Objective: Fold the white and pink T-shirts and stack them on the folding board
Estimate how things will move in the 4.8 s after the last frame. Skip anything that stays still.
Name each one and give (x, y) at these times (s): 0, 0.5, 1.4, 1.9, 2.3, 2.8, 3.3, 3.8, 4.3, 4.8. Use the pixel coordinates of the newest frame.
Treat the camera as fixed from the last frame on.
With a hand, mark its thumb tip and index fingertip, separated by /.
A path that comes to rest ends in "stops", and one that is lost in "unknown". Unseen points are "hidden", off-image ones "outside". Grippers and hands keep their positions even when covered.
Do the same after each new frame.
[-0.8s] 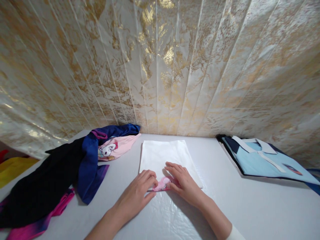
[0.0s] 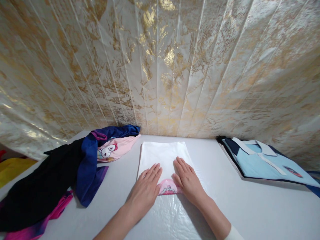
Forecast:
white T-shirt with pink cartoon print: (166, 167) (166, 167) (166, 167) (166, 167) (166, 167) (183, 173) (165, 167) (168, 173) stops
left hand: (160, 184)/(165, 170) (156, 185)/(163, 172) (154, 178)/(156, 165) (142, 170)/(143, 159) (141, 167)/(139, 165) (171, 203)/(170, 189) (154, 168)/(160, 158) (156, 172)/(155, 160) (149, 146)/(151, 142) (153, 146)/(153, 139)

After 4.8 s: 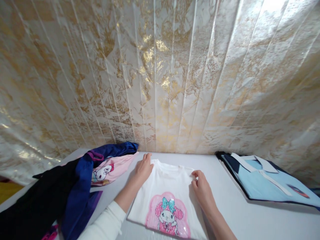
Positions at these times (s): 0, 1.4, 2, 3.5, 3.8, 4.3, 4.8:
left hand: (152, 164)/(151, 157) (134, 215)/(143, 202) (156, 237)/(158, 234) (151, 229)/(157, 232) (148, 233)/(157, 231) (153, 232)/(156, 232) (149, 227)/(153, 230)
right hand: (195, 181)/(193, 177) (201, 214)/(196, 211) outside/(171, 234) (164, 235)/(164, 234) (163, 230)/(162, 229) (157, 234)/(161, 231) (161, 229)/(160, 233)

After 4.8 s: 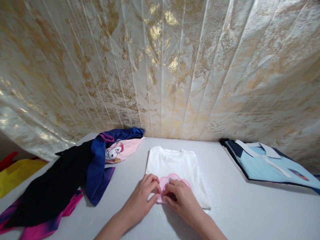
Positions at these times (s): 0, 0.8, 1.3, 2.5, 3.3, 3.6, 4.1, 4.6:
left hand: (156, 194)/(160, 197) (157, 198)/(159, 198) (156, 198)/(159, 199) (158, 196)/(161, 199) (159, 196)/(161, 200) (158, 196)/(160, 200) (160, 206)/(165, 203) (165, 203)/(170, 203)
right hand: (166, 197)/(165, 199) (164, 204)/(164, 201) (166, 203)/(164, 201) (167, 203)/(164, 200) (169, 203)/(163, 198) (169, 201)/(165, 199) (175, 198)/(172, 200) (177, 206)/(173, 205)

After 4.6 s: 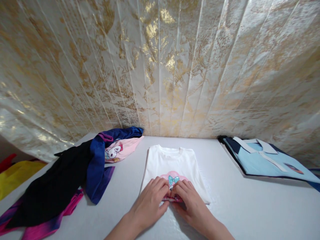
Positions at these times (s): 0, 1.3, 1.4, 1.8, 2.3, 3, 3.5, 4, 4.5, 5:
right hand: (176, 202)/(172, 201) (176, 201)/(173, 200) (177, 204)/(172, 201) (175, 198)/(173, 200) (178, 196)/(176, 200) (177, 196)/(177, 200) (178, 196)/(179, 200) (180, 202)/(175, 200) (178, 199)/(176, 200) (180, 193)/(178, 199)

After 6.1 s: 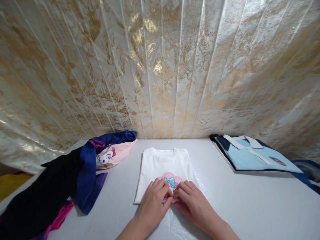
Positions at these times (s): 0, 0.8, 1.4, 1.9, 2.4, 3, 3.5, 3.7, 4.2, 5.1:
left hand: (168, 198)/(171, 200) (167, 198)/(171, 199) (173, 200)/(176, 199) (172, 196)/(175, 199) (173, 195)/(175, 197) (178, 201)/(178, 199) (178, 196)/(180, 198) (178, 196)/(180, 199) (177, 198)/(180, 200) (165, 194)/(169, 182)
right hand: (178, 200)/(176, 202) (176, 199)/(175, 203) (186, 201)/(181, 201) (184, 203)/(178, 199) (182, 199)/(179, 200) (187, 195)/(184, 200) (190, 201)/(186, 200) (189, 200)/(187, 201) (190, 196)/(185, 197) (176, 195)/(175, 179)

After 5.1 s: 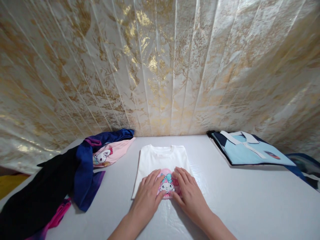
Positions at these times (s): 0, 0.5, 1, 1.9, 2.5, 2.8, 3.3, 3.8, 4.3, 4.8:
left hand: (162, 190)/(167, 178) (151, 186)/(157, 174) (154, 191)/(157, 177) (143, 212)/(149, 195) (142, 215)/(150, 195) (141, 214)/(150, 195) (141, 215)/(151, 197) (150, 215)/(153, 194) (149, 216)/(153, 193) (151, 217)/(156, 193)
right hand: (173, 191)/(172, 175) (167, 191)/(169, 171) (167, 186)/(169, 170) (166, 207)/(154, 196) (157, 216)/(150, 202) (160, 207)/(154, 192) (158, 212)/(151, 191) (158, 210)/(152, 188) (157, 196)/(153, 179) (166, 224)/(157, 193)

